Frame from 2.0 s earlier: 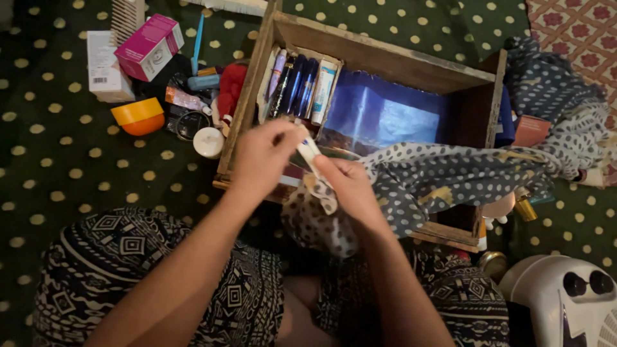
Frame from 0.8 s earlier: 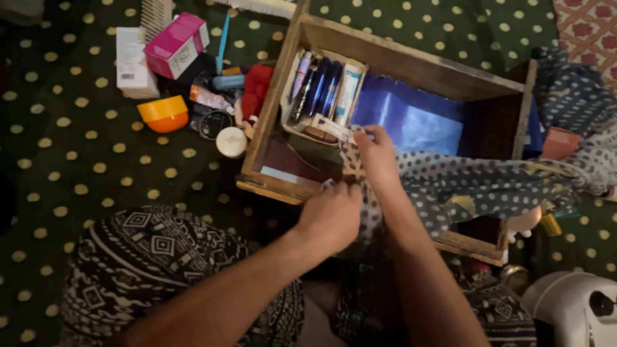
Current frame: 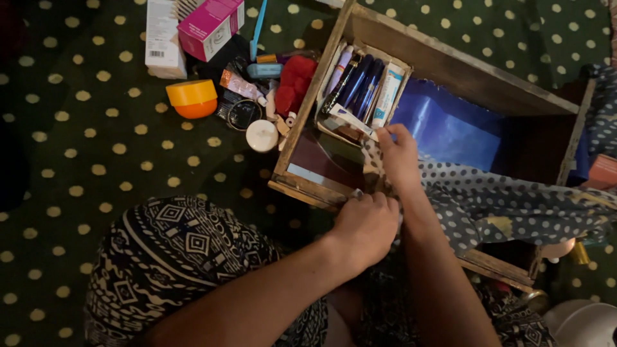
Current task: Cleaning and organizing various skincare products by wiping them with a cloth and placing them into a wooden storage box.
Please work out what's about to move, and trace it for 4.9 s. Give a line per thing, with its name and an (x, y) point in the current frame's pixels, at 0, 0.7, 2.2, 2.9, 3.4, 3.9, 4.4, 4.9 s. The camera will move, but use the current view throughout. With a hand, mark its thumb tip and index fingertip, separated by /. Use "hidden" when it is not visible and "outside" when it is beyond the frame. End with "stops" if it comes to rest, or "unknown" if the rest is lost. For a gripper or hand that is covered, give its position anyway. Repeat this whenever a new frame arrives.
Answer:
grey polka-dot cloth: (492, 204) (495, 207) (486, 205) (525, 213) (524, 214) (514, 207) (519, 204) (523, 202)
white tube with dark blue mark: (352, 120) (392, 160) (377, 165) (376, 161) hidden hidden hidden hidden
small lip gloss with black cap: hidden hidden hidden (266, 42) (331, 104) (402, 173) (394, 152) (400, 141)
left hand: (386, 219)/(382, 209) (249, 91)/(258, 96) (290, 133)/(297, 116) (291, 58)/(286, 45) (397, 149)/(389, 164) (402, 161)/(407, 153) (403, 157)/(403, 144) (402, 150)/(395, 141)
right hand: (383, 130)/(379, 135) (428, 161)/(420, 161) (421, 163)/(414, 169) (478, 200)/(487, 189) (387, 171)/(384, 157) (411, 163)/(406, 168) (422, 148)/(417, 144) (407, 150)/(404, 147)

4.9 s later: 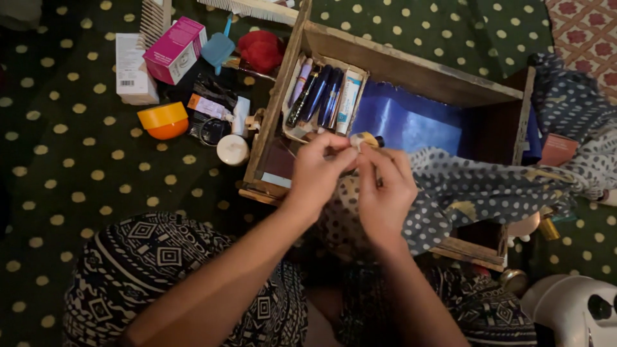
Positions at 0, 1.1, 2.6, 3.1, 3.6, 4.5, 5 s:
grey polka-dot cloth: (472, 186) (476, 185) (481, 187) (479, 186) (480, 187) (485, 189) (479, 195)
small lip gloss with black cap: (359, 143) (355, 138) (344, 142) (342, 161) (323, 131) hidden hidden
left hand: (361, 151)/(356, 143) (348, 144)/(350, 148) (348, 141)/(341, 127) (342, 142)/(338, 155) (316, 118)/(305, 106) (335, 139)/(342, 141) (359, 166)/(344, 156)
right hand: (365, 150)/(362, 148) (355, 157)/(355, 138) (374, 151)/(363, 152) (357, 158)/(357, 151) (352, 162)/(352, 163) (345, 165)/(342, 171) (364, 162)/(345, 189)

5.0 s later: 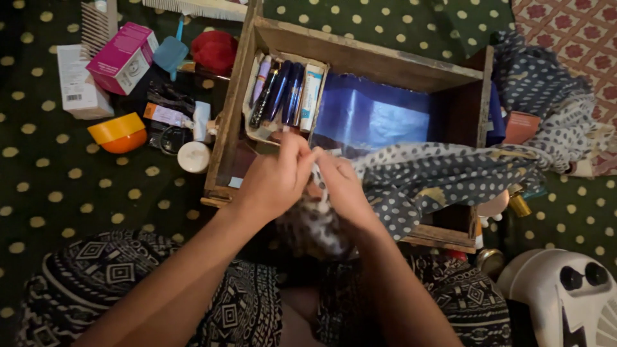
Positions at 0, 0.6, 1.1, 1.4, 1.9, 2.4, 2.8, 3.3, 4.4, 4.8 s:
grey polka-dot cloth: (439, 177) (439, 173) (438, 173) (439, 173) (438, 172) (434, 171) (434, 172) (436, 170) (411, 170) (409, 170)
small lip gloss with black cap: hidden (309, 140) hidden hidden hidden (299, 137) (301, 137) (303, 149) (263, 125) (264, 128)
left hand: (316, 159)/(302, 151) (327, 144)/(328, 138) (314, 136)/(311, 184) (292, 138)/(303, 165) (300, 134)/(311, 159) (294, 127)/(307, 133) (319, 138)/(315, 129) (288, 145)/(298, 158) (341, 226)/(336, 234) (342, 225)/(344, 221)
right hand: (324, 155)/(309, 184) (326, 148)/(321, 150) (309, 154)/(308, 146) (299, 163)/(300, 153) (303, 160)/(304, 151) (302, 164)/(304, 149) (322, 151)/(320, 170) (312, 147)/(311, 143) (265, 132)/(259, 119) (253, 133)/(254, 126)

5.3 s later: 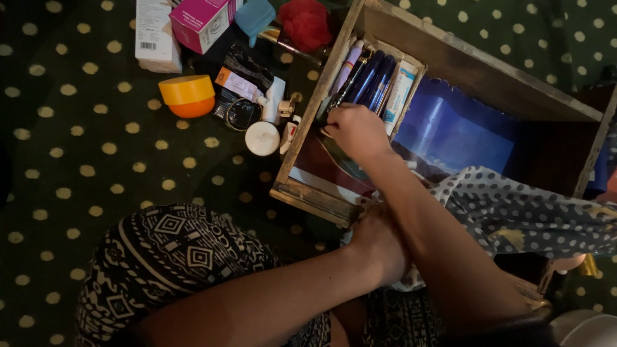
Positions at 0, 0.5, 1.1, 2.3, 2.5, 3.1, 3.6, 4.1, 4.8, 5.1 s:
grey polka-dot cloth: (506, 212) (521, 219) (531, 223) (514, 218) (516, 217) (514, 218) (525, 227) (524, 247) (526, 255) (552, 263)
white tube with dark blue mark: hidden (376, 165) (375, 173) (342, 121) (340, 126) (341, 130) (347, 132) stops
lilac tube with orange end: (240, 86) (240, 86) (240, 86) (240, 86) (240, 86) (240, 86) (240, 86) (240, 86) (251, 82) (265, 46)
left hand: (399, 248)/(403, 246) (414, 246)/(429, 250) (408, 240)/(432, 238) (417, 237)/(409, 247) (416, 239)/(409, 246) (416, 244)/(409, 247) (415, 223)/(442, 202) (214, 92)/(202, 111) (258, 86)/(259, 85) (284, 52)/(275, 64)
right hand: (325, 127)/(336, 135) (390, 160)/(388, 153) (393, 189)/(395, 181) (366, 132)/(362, 130) (359, 138)/(354, 130) (362, 138)/(357, 133) (462, 223)/(444, 196) (392, 265)/(407, 274) (358, 276)/(357, 261) (389, 267)/(387, 274)

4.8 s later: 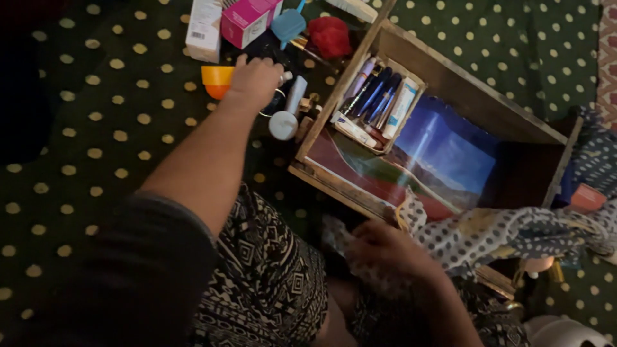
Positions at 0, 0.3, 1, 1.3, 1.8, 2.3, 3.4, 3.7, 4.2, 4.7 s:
grey polka-dot cloth: (501, 234) (521, 230) (521, 217) (519, 203) (515, 203) (514, 208) (515, 204) (510, 203) (512, 208) (517, 205)
lilac tube with orange end: (270, 74) (296, 34) (352, 75) (379, 95) (424, 128) (424, 143) (411, 151) (414, 158) (418, 170) (401, 172)
left hand: (276, 77)/(277, 77) (312, 38)/(301, 50) (422, 158)/(428, 151) (395, 128)/(420, 136) (399, 122)/(423, 128) (392, 123)/(425, 140) (399, 133)/(423, 148) (396, 128)/(425, 149) (423, 172)/(423, 161) (407, 166)/(395, 167)
right hand: (352, 250)/(351, 240) (383, 234)/(381, 242) (382, 173)/(400, 149) (390, 165)/(405, 144) (372, 175)/(389, 152) (372, 179)/(396, 155) (387, 177)/(403, 159) (389, 173)/(406, 153) (448, 172)/(434, 153) (414, 170)/(410, 159)

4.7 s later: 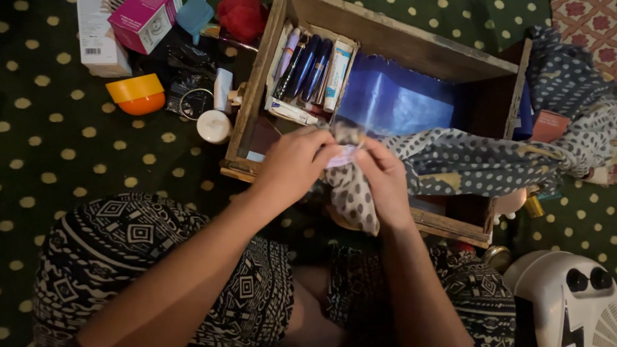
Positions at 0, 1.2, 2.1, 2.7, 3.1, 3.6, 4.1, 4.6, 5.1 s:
lilac tube with orange end: (339, 156) (349, 149) (355, 144) (348, 135) (357, 121) (350, 132) (360, 129) (363, 141) (334, 140)
left hand: (342, 149)/(334, 151) (343, 148)/(349, 130) (341, 148)/(349, 131) (339, 136)/(343, 124) (326, 130)/(334, 118) (333, 131)/(340, 118) (331, 127)/(334, 115) (348, 160)/(345, 158) (326, 124)/(336, 122)
right hand: (352, 150)/(348, 139) (374, 138)/(376, 138) (380, 136)/(383, 140) (349, 146)/(348, 130) (330, 169)/(330, 144) (338, 163)/(346, 131) (375, 159)/(380, 142) (352, 151)/(348, 152) (371, 150)/(362, 138)

